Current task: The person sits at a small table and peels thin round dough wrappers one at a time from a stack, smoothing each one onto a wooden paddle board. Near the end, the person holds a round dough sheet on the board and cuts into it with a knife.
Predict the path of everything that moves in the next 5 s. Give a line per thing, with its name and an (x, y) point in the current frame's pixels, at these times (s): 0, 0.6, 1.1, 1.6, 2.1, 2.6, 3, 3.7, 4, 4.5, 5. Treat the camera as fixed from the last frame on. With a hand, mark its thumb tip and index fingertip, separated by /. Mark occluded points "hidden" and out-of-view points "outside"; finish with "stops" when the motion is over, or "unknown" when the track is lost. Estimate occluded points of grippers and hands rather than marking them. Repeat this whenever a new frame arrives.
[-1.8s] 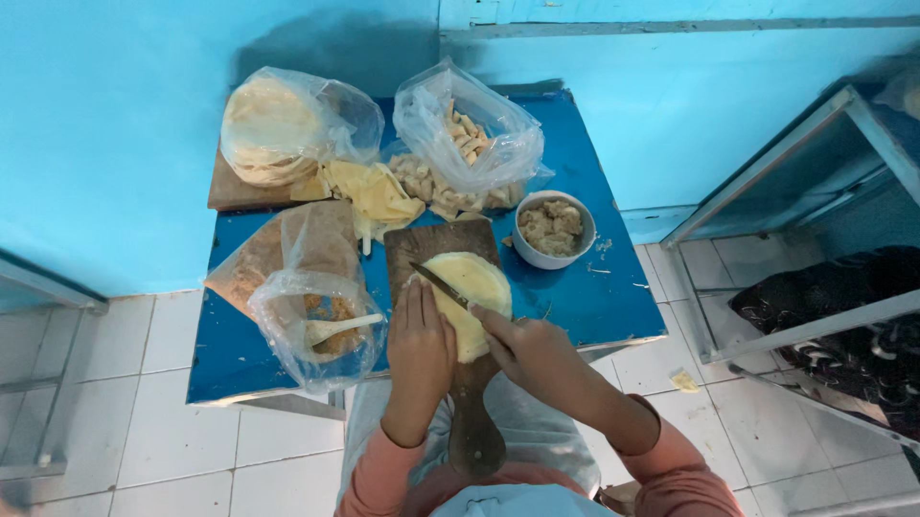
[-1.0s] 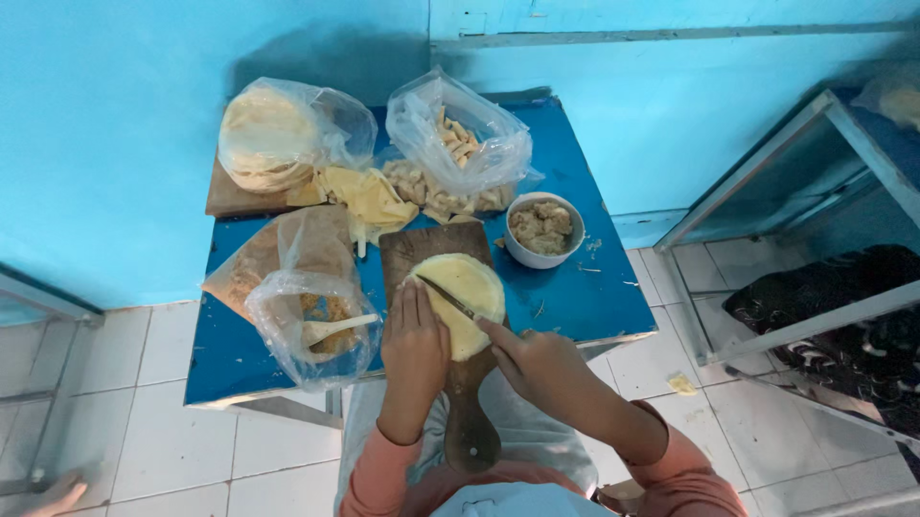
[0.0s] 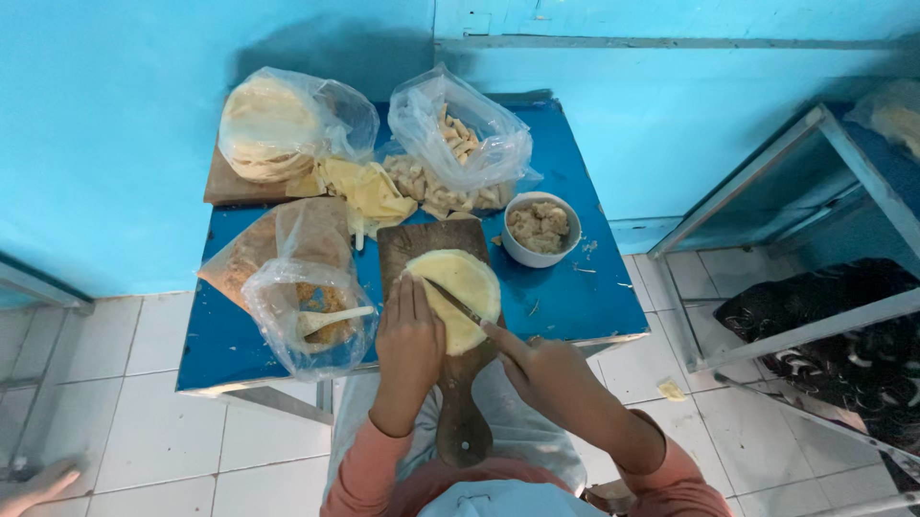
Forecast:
kitchen knife: (471, 314) (472, 314) (476, 314) (479, 319) (485, 326) (482, 324) (498, 338) (501, 344) (506, 347) stops
left hand: (431, 313)/(415, 277) (440, 320)/(451, 266) (438, 322)/(448, 269) (439, 321)/(448, 269) (436, 323)/(448, 270) (436, 322)/(447, 271) (442, 322)/(453, 271) (460, 346)/(477, 280) stops
right hand: (496, 354)/(482, 317) (499, 353)/(482, 318) (511, 360)/(493, 324) (515, 362)/(496, 327) (522, 372)/(505, 334) (526, 376)/(507, 338) (539, 388)/(520, 350) (544, 400)/(525, 357) (546, 400)/(529, 358) stops

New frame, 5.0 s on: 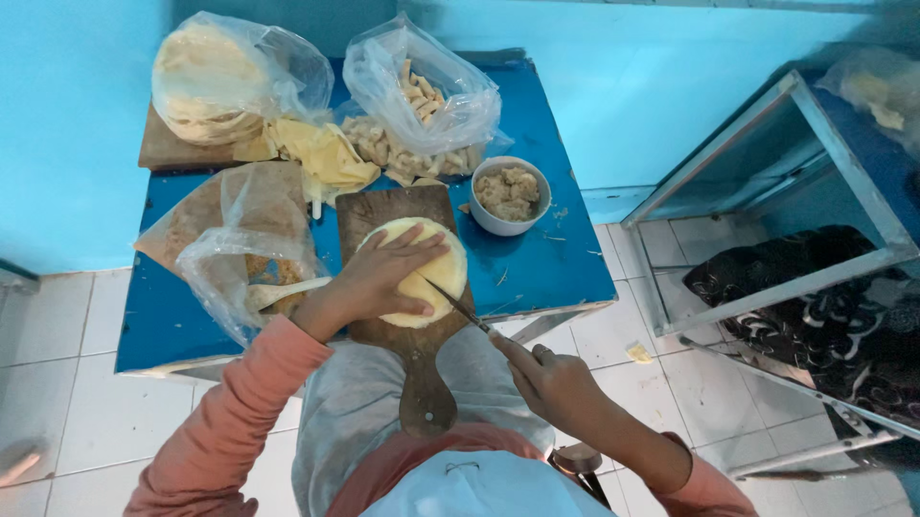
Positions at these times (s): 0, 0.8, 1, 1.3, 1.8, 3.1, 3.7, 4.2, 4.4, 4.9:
kitchen knife: (477, 322) (487, 337) (466, 319) (466, 322) (482, 330) (439, 275) (434, 278) (421, 269) (438, 281) (433, 279)
left hand: (429, 317)/(447, 247) (424, 319)/(443, 249) (424, 320)/(443, 248) (425, 322)/(443, 251) (427, 323)/(449, 246) (390, 263)/(366, 246) stops
right hand: (517, 374)/(501, 335) (519, 384)/(503, 345) (505, 371)/(487, 334) (505, 375)/(490, 335) (521, 381)/(503, 341) (467, 313)/(454, 271) (470, 321)/(446, 280) (450, 312)/(429, 269) (469, 326)/(449, 283) (469, 328)/(449, 287)

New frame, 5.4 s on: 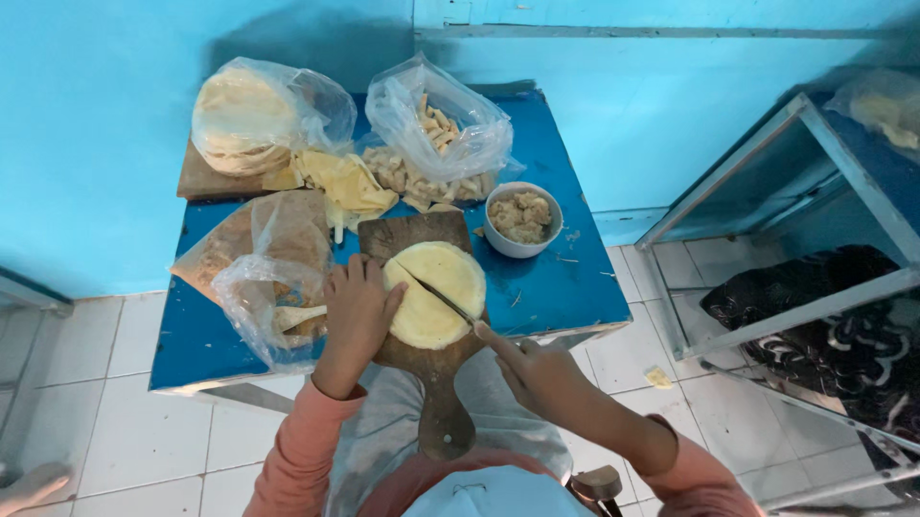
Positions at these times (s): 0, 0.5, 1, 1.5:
kitchen knife: (466, 316) (513, 359) (481, 309) (476, 310)
right hand: (501, 367)/(483, 322) (554, 411)/(533, 367) (514, 357)/(501, 315) (507, 357)/(495, 316)

